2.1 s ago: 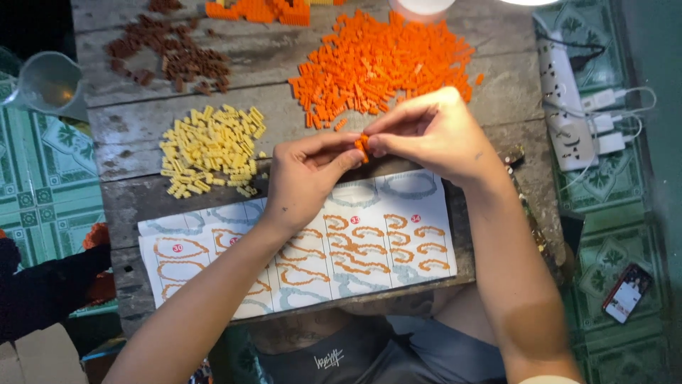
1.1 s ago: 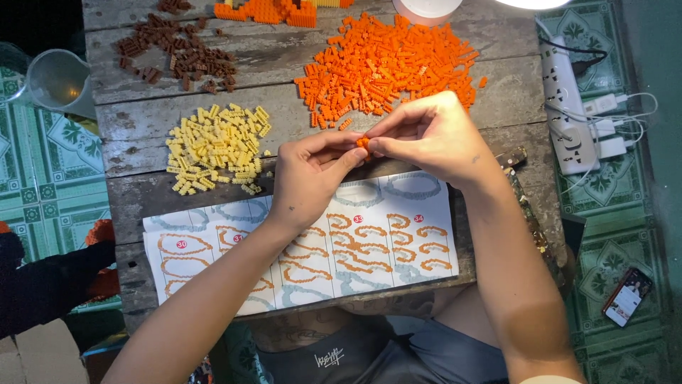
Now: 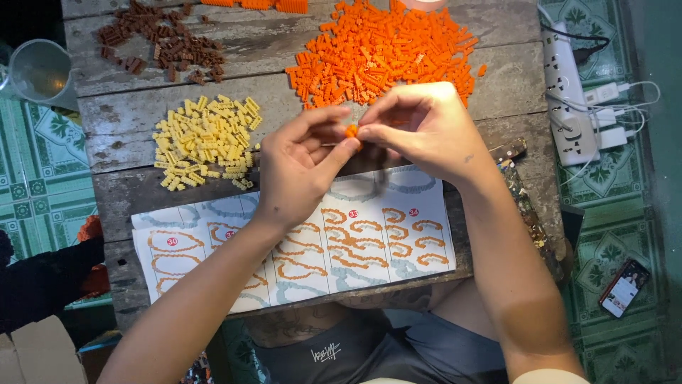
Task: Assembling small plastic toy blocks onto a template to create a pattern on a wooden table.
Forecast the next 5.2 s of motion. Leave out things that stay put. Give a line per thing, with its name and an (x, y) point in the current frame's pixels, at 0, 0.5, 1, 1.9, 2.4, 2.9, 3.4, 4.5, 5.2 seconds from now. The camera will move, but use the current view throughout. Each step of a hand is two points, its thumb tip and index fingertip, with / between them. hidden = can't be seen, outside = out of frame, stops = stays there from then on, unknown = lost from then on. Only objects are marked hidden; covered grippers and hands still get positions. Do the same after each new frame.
small orange block assembly: (352, 131) (316, 192) (355, 229) (370, 243) (370, 241) (371, 242) (371, 241) (367, 248) (366, 248)
left hand: (353, 140)/(347, 109) (323, 205)/(321, 187) (343, 232)/(345, 219) (357, 249)/(361, 236) (358, 248)/(362, 235) (358, 248)/(361, 235) (361, 248)/(365, 237) (365, 251)/(358, 240) (362, 251)/(363, 245)
right hand: (359, 137)/(360, 128) (357, 159)/(360, 157) (350, 124)/(360, 120) (391, 250)/(391, 243) (385, 245)/(380, 242) (385, 246)/(380, 243) (380, 249)/(379, 240) (346, 107)/(347, 100) (419, 204)/(416, 198)

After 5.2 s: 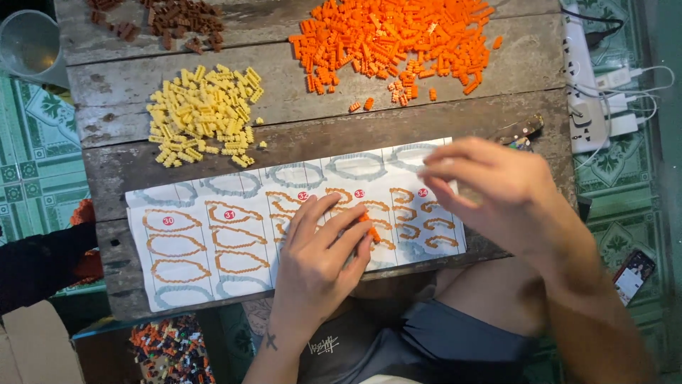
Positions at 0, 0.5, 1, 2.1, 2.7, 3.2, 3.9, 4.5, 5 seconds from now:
tiny orange brick: hidden (428, 224) (390, 239) (378, 240) hidden hidden hidden hidden hidden
left hand: (367, 232)/(368, 225) (369, 234)/(369, 225) (371, 234)/(369, 225) (369, 234)/(369, 223) (370, 237)/(368, 226) (368, 236)/(361, 226) (380, 242)/(377, 232) stops
right hand: (428, 182)/(425, 175) (437, 237)/(435, 227) (403, 245)/(397, 237) (392, 246)/(387, 242) (393, 238)/(382, 234) (337, 89)/(342, 89) (435, 246)/(434, 238) stops

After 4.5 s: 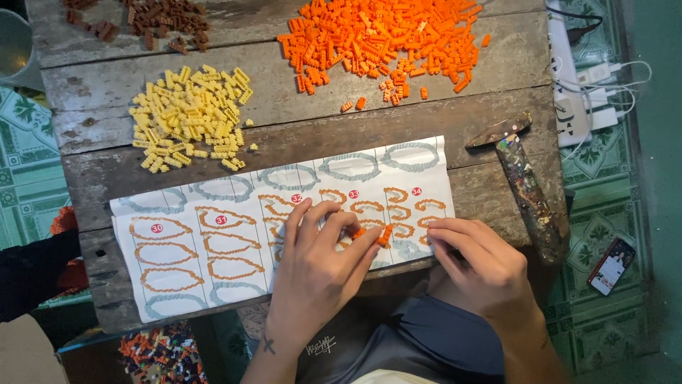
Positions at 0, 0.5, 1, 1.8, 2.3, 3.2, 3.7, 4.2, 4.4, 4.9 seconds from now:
tiny orange brick: (429, 240) (428, 242) (396, 237) (392, 231) (392, 230) hidden hidden hidden hidden hidden
left hand: (375, 244)/(373, 233) (376, 243)/(373, 234) (378, 245)/(374, 235) (377, 246)/(375, 234) (378, 245)/(374, 234) (321, 238)/(341, 218) (352, 237)/(352, 219) (360, 237)/(358, 223) (374, 244)/(369, 231) (387, 246)/(379, 241)
right hand: (431, 242)/(430, 234) (429, 244)/(432, 239) (399, 243)/(402, 243) (397, 240)/(399, 239) (397, 240)/(399, 240) (426, 251)/(418, 239) (390, 266)/(382, 248) (443, 255)/(437, 241) (442, 253)/(436, 240) (429, 127)/(426, 110)

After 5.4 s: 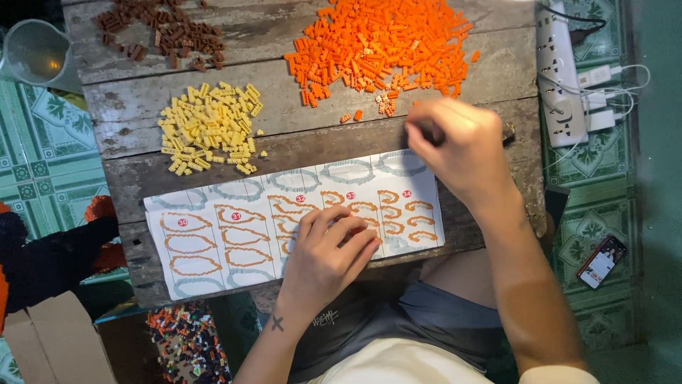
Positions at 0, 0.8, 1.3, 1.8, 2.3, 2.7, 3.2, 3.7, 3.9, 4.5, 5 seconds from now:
right hand: (407, 123)/(404, 123) (426, 225)/(419, 225) (389, 231)/(384, 233) (385, 230)/(382, 232) (423, 216)/(413, 213) (434, 226)/(428, 224) (432, 163)/(424, 158) (383, 103)/(380, 97) (358, 93)/(366, 85) (430, 193)/(419, 187) (413, 219)/(407, 217)

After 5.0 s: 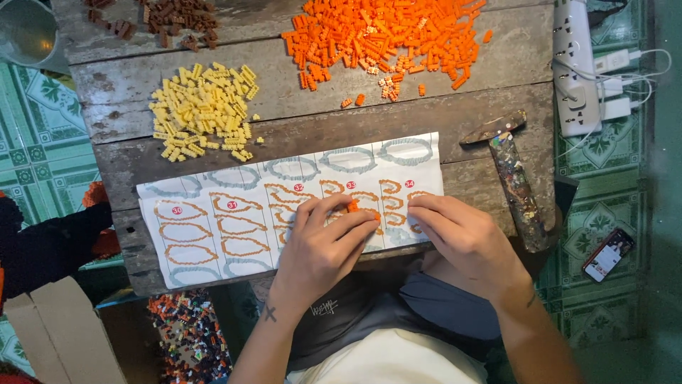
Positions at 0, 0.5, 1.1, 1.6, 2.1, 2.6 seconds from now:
tiny orange brick: (416, 227) (380, 215) (377, 215) hidden hidden hidden
right hand: (417, 211)/(410, 210) (386, 220)/(382, 222) (386, 219)/(381, 219) (438, 206)/(427, 203) (426, 141)/(419, 137) (415, 73)/(424, 71)

